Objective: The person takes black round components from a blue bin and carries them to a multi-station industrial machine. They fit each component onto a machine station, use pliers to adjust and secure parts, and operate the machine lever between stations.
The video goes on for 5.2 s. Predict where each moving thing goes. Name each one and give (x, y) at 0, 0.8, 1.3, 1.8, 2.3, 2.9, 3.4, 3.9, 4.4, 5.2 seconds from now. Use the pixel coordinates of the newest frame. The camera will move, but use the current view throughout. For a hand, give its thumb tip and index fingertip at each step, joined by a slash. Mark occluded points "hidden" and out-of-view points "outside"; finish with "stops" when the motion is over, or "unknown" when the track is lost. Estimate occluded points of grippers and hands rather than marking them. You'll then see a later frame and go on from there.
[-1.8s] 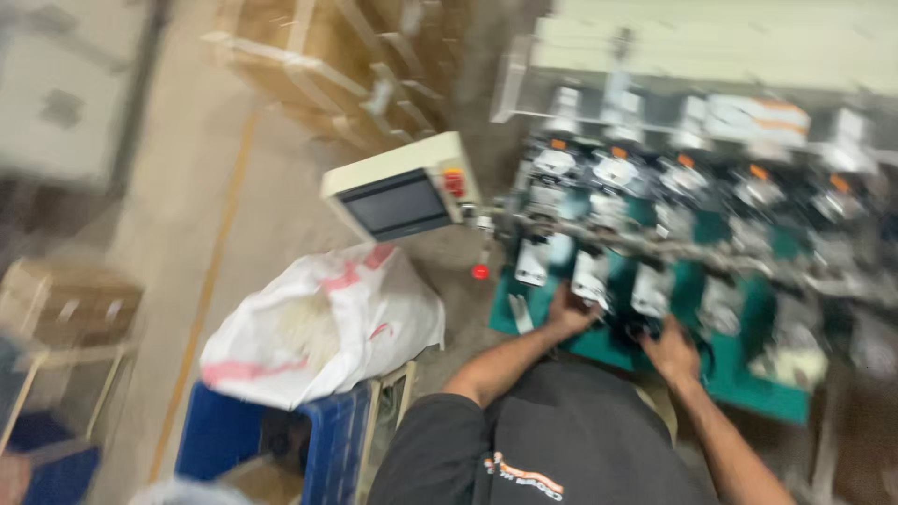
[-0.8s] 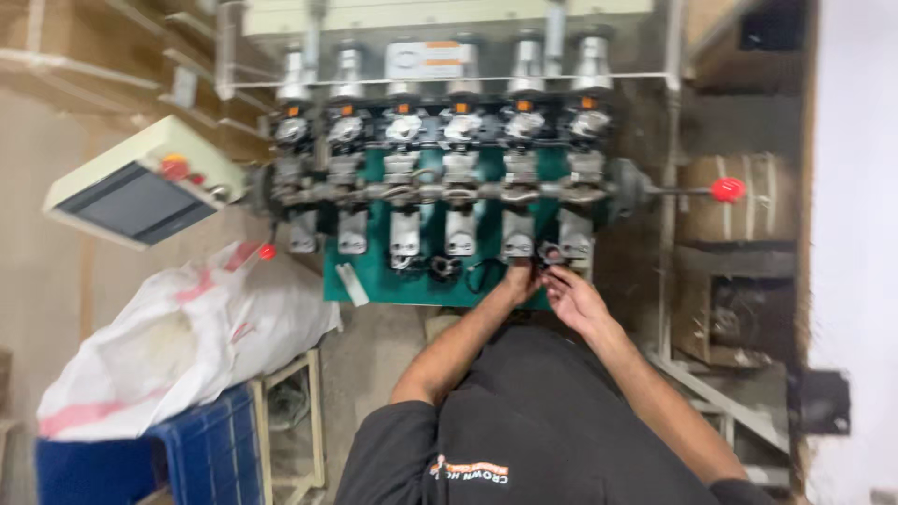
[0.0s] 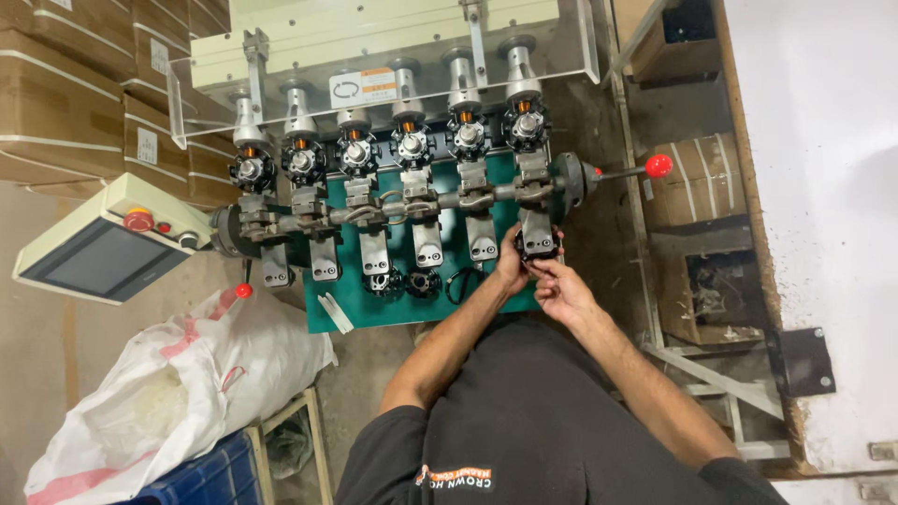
black round stator: hidden hidden (465, 289) (475, 264) stops
black round stator: (422, 283) (422, 283) (422, 283) (422, 283) (422, 283) (414, 288) (453, 297) (430, 271) stops
left hand: (520, 214)/(562, 219) (484, 263)/(475, 248) (470, 310)/(488, 275) (457, 237)/(490, 236) (471, 235)/(505, 235) (448, 282)/(430, 266) (445, 319)/(455, 283) (415, 242)/(452, 240) (415, 284)/(408, 259) (374, 257)/(411, 258)
right hand: (538, 258)/(533, 258) (526, 284)/(521, 281) (477, 296)/(480, 293) (487, 274)/(490, 275) (503, 276)/(498, 276) (492, 300)/(486, 298) (455, 306)/(458, 310) (442, 282)/(440, 281) (451, 313)/(448, 313) (408, 288)/(404, 287)

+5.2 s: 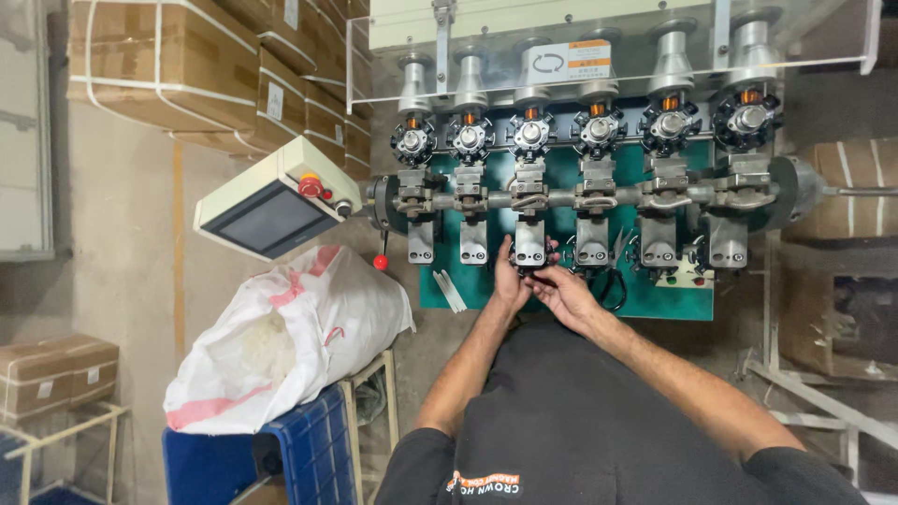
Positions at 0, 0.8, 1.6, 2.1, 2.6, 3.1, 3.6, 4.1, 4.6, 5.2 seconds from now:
black round stator: hidden hidden (486, 276) (472, 260) (472, 257) (477, 141) stops
black round stator: hidden hidden hidden hidden hidden (501, 265) (453, 275) (422, 259) (419, 145) (419, 145)
short lever with red knob: (380, 261) (380, 261) (380, 261) (380, 261) (380, 261) (380, 261) (380, 261) (380, 261) (387, 241) (385, 252)
left hand: (508, 232)/(550, 237) (533, 271)/(528, 234) (472, 254)/(470, 245) (466, 236)/(501, 234) (473, 234)/(504, 235) (511, 256)/(509, 247) (441, 260)/(467, 251) (425, 233)/(457, 233) (383, 226)/(392, 225) (367, 240)/(375, 234)
right hand: (539, 268)/(534, 267) (570, 314)/(563, 314) (489, 284)/(483, 289) (498, 274)/(494, 274) (488, 281)/(482, 281) (544, 319)/(538, 320) (478, 279)/(469, 282) (445, 278)/(438, 278) outside (828, 241)/(842, 246)

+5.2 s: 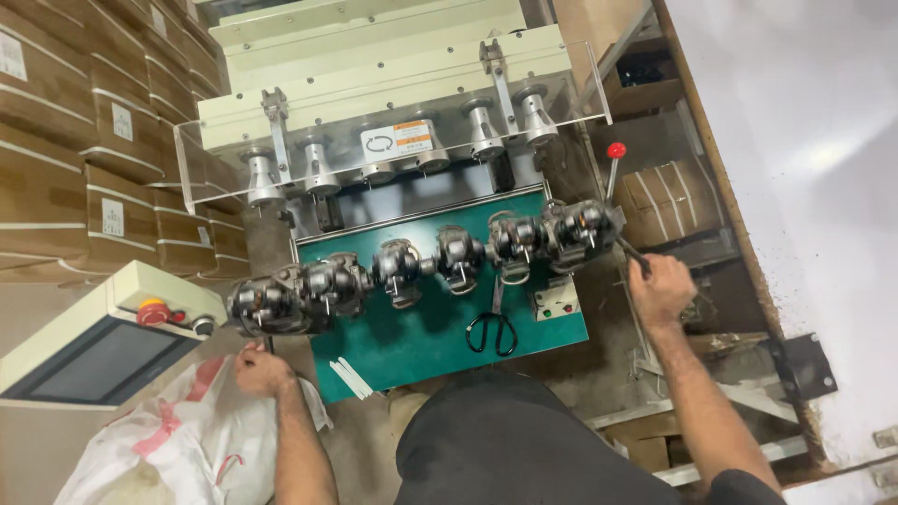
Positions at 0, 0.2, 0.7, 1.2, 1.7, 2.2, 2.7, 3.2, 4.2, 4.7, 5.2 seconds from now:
roll of masking tape: hidden hidden hidden hidden hidden (367, 366) (399, 412) (414, 417) (410, 419) (407, 413) (398, 401)
short lever with red knob: (264, 356) (264, 364) (262, 362) (259, 365) (272, 377) stops
left hand: (243, 348)/(252, 338) (244, 342)/(247, 331) (230, 339)/(237, 330) (226, 343)/(241, 331) (300, 379)/(316, 368) (345, 341)/(374, 357) (388, 401)/(398, 396) (402, 363)/(395, 362) (393, 351)/(381, 344) (409, 398)/(404, 396) (400, 381)/(397, 377)
right hand: (633, 258)/(643, 259) (604, 240)/(609, 231) (568, 277)/(571, 272) (524, 319)/(536, 309) (400, 320)/(409, 308) (377, 377)/(380, 371) (407, 424)/(408, 417) (405, 388)/(409, 386) (402, 386)/(401, 390) (403, 398)/(395, 390) (396, 401)/(400, 385)

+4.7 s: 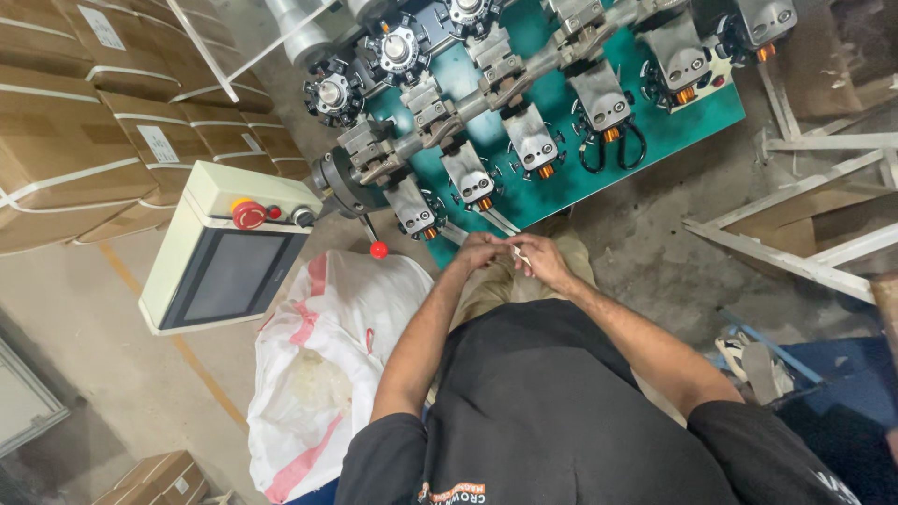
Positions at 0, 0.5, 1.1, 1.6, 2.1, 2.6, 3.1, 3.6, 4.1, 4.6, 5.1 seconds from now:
black-handled scissors: (610, 144) (610, 144) (610, 144) (610, 144) (610, 144) (610, 144) (610, 144) (610, 144) (610, 145) (795, 174) outside
roll of masking tape: (521, 257) (508, 247) (512, 261) (505, 254) (513, 263) (511, 261) (516, 271) (548, 186) (537, 155) stops
left hand: (519, 241)/(511, 241) (504, 226)/(498, 223) (480, 204)/(458, 199) (515, 248)/(512, 247) (472, 207)/(454, 205) (496, 234)/(488, 234) (468, 211)/(449, 209) (399, 282)/(397, 284) (413, 292)/(419, 289) (547, 217)/(557, 203) outside
right hand: (511, 243)/(499, 238) (505, 247)/(504, 231) (499, 230)/(498, 233) (508, 248)/(496, 238) (500, 231)/(497, 233) (495, 247)/(496, 235) (500, 238)/(497, 240) (540, 200)/(546, 178) (582, 147)/(604, 146) (777, 185)/(765, 175) outside

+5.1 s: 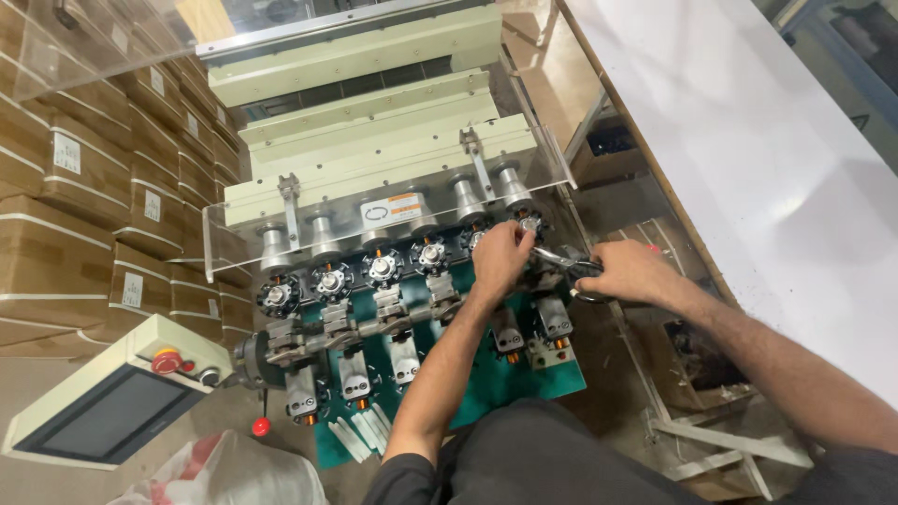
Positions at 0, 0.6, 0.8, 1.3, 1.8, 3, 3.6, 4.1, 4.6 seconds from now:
black-handled scissors: (572, 269) (577, 263) (577, 264) (580, 270) (532, 271) (560, 298) (573, 298) stops
left hand: (533, 237)/(523, 240) (515, 227)/(514, 228) (505, 225)/(503, 224) (507, 256)/(508, 256) (472, 257)/(465, 259) (512, 243)/(499, 240) (505, 238)/(494, 236) (506, 251)/(489, 238) (502, 257)/(504, 252)
right hand: (581, 288)/(602, 270) (581, 280)/(587, 270) (581, 283)/(585, 272) (585, 290)/(588, 279) (543, 295)/(547, 272) (561, 318)/(563, 305) (571, 320)/(571, 309) stops

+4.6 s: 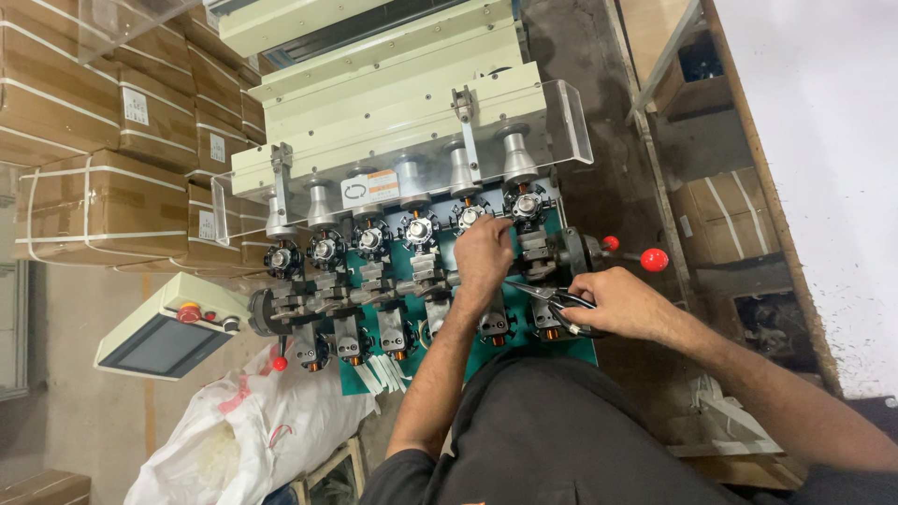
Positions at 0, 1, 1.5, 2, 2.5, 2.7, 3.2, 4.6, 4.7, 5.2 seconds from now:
black-handled scissors: (558, 297) (484, 272) (467, 281) (458, 279) (410, 282) (424, 287) (415, 283) (328, 291) (317, 291) (338, 314)
left hand: (506, 231)/(510, 224) (419, 237)/(414, 242) (402, 223)/(403, 219) (399, 255)/(400, 243) (380, 235)/(382, 234) (366, 234)/(366, 230) (352, 269)/(352, 259) (288, 268)/(286, 267) (290, 265)/(290, 266) (282, 256)/(283, 254)
right hand: (567, 314)/(576, 299) (498, 291)/(509, 264) (481, 297)/(493, 280) (467, 294)/(481, 277) (415, 295)/(431, 277) (433, 300)/(448, 285) (421, 297)/(435, 277) (340, 307)/(360, 280) (323, 307)/(343, 284) (340, 330)/(358, 310)

